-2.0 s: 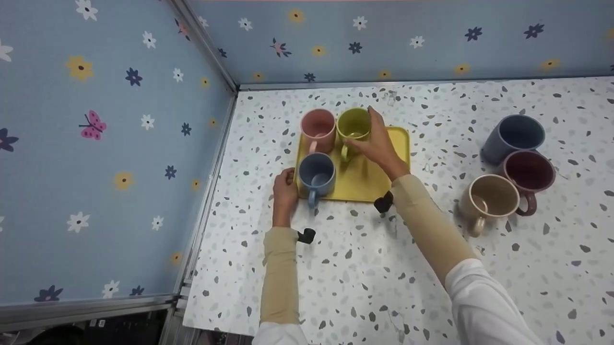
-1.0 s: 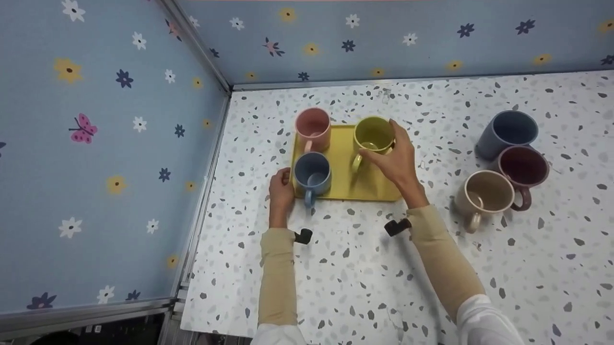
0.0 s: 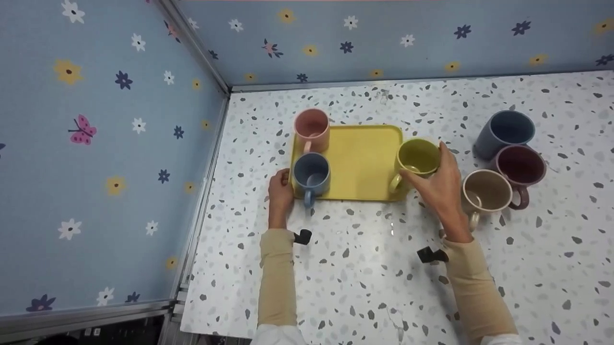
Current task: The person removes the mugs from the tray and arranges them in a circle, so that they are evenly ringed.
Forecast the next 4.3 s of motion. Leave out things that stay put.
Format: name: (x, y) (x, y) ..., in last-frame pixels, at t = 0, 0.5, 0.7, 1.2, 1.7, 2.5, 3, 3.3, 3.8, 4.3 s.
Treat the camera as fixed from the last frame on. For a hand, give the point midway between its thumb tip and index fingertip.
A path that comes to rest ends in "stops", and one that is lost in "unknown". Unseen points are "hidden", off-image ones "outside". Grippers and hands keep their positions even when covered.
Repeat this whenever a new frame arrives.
lime green mug: (417, 162) (428, 167) (428, 169) (430, 172) (438, 176) stops
right hand: (415, 152) (425, 154) (425, 155) (424, 160) (433, 163) (435, 164) (405, 143) (376, 138) (319, 159) (305, 165)

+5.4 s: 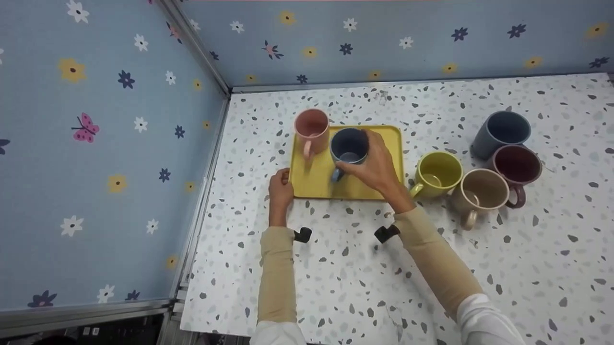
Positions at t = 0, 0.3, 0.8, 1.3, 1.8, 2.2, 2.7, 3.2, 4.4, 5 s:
small blue mug: (349, 151) (376, 139) (411, 130) (425, 133) (427, 138) stops
right hand: (342, 142) (369, 130) (407, 120) (422, 123) (424, 126) (424, 130) (425, 131) (407, 106) (306, 121) (305, 117)

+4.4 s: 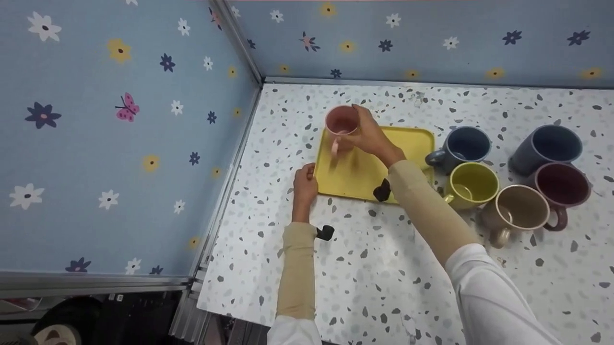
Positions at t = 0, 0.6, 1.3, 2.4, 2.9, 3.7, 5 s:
pink mug: (342, 127) (342, 127) (363, 124) (472, 104) (493, 116) (494, 124) (502, 132)
right hand: (338, 118) (337, 113) (356, 109) (477, 81) (496, 96) (493, 103) (520, 112)

